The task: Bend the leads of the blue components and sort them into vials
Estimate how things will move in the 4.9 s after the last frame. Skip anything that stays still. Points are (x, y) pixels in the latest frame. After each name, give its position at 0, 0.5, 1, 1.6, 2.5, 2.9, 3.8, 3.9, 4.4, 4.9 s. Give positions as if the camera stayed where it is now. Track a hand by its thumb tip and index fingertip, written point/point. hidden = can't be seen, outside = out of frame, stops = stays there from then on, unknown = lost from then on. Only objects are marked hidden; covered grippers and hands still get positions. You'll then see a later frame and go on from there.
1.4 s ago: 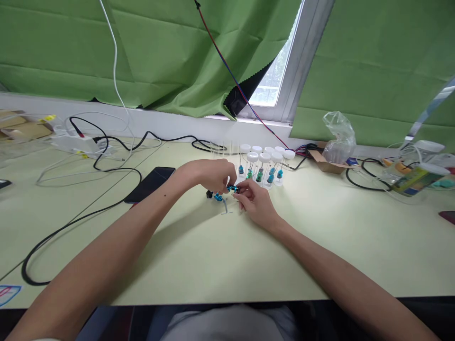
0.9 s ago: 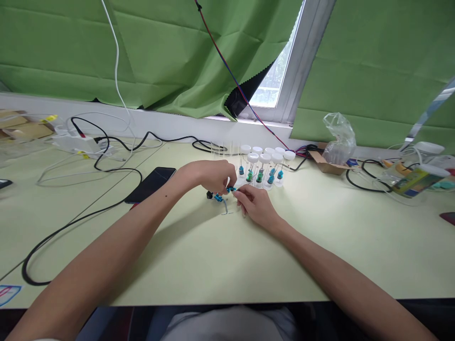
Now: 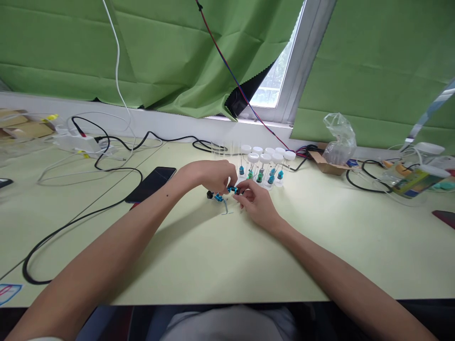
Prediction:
right hand: (234, 196)/(237, 190) (234, 193)/(235, 192) (235, 193)/(237, 196) (234, 194)/(236, 194) (235, 191)/(237, 202) (234, 196)/(235, 192) (233, 194)/(235, 196) (233, 194)/(235, 196) (233, 196)/(236, 193) (234, 192)/(239, 203)

